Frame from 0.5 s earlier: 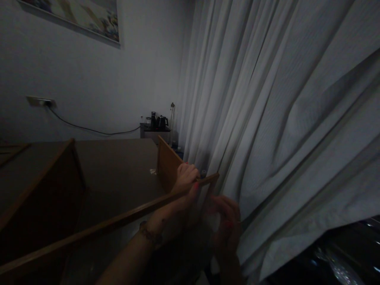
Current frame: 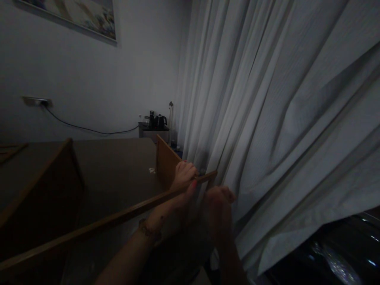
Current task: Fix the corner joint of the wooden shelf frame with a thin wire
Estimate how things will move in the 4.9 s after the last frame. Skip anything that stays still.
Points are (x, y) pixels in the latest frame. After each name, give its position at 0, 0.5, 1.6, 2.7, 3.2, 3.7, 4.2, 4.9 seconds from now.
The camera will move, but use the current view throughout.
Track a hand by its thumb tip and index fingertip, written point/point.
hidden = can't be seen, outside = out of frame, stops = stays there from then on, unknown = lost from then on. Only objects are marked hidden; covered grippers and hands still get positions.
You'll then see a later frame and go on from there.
wooden shelf unit with three boards: (62, 206) (63, 204) (48, 235) (48, 235) (48, 238) (71, 221) (98, 199) (91, 208)
left hand: (198, 178)/(197, 182) (197, 182)/(198, 180) (187, 206)/(171, 174) unknown
right hand: (215, 198)/(205, 205) (216, 193)/(205, 200) (190, 248)/(178, 239) outside outside/(47, 272) (86, 263)/(89, 239) (120, 233)/(123, 212) (137, 209)/(136, 196)

